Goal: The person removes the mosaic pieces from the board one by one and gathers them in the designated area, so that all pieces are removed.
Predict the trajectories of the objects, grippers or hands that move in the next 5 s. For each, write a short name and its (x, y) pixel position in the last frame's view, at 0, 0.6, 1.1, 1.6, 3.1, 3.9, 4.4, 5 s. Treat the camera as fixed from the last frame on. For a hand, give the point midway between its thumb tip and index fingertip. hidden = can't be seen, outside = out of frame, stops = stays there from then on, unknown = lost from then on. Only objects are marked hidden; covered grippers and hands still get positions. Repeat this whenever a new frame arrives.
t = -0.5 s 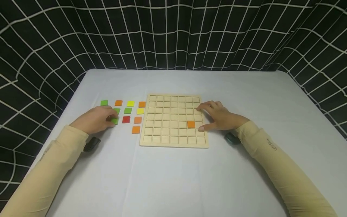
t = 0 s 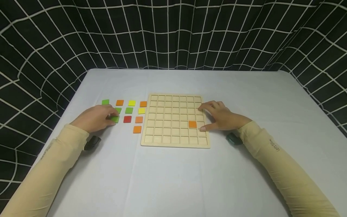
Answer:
orange square mosaic tile: (192, 125) (192, 125) (192, 125) (193, 125) (193, 125) (162, 110) (132, 118) (128, 129)
left hand: (119, 121) (148, 120) (196, 123) (199, 127) (199, 129) (167, 115) (136, 122) (129, 133)

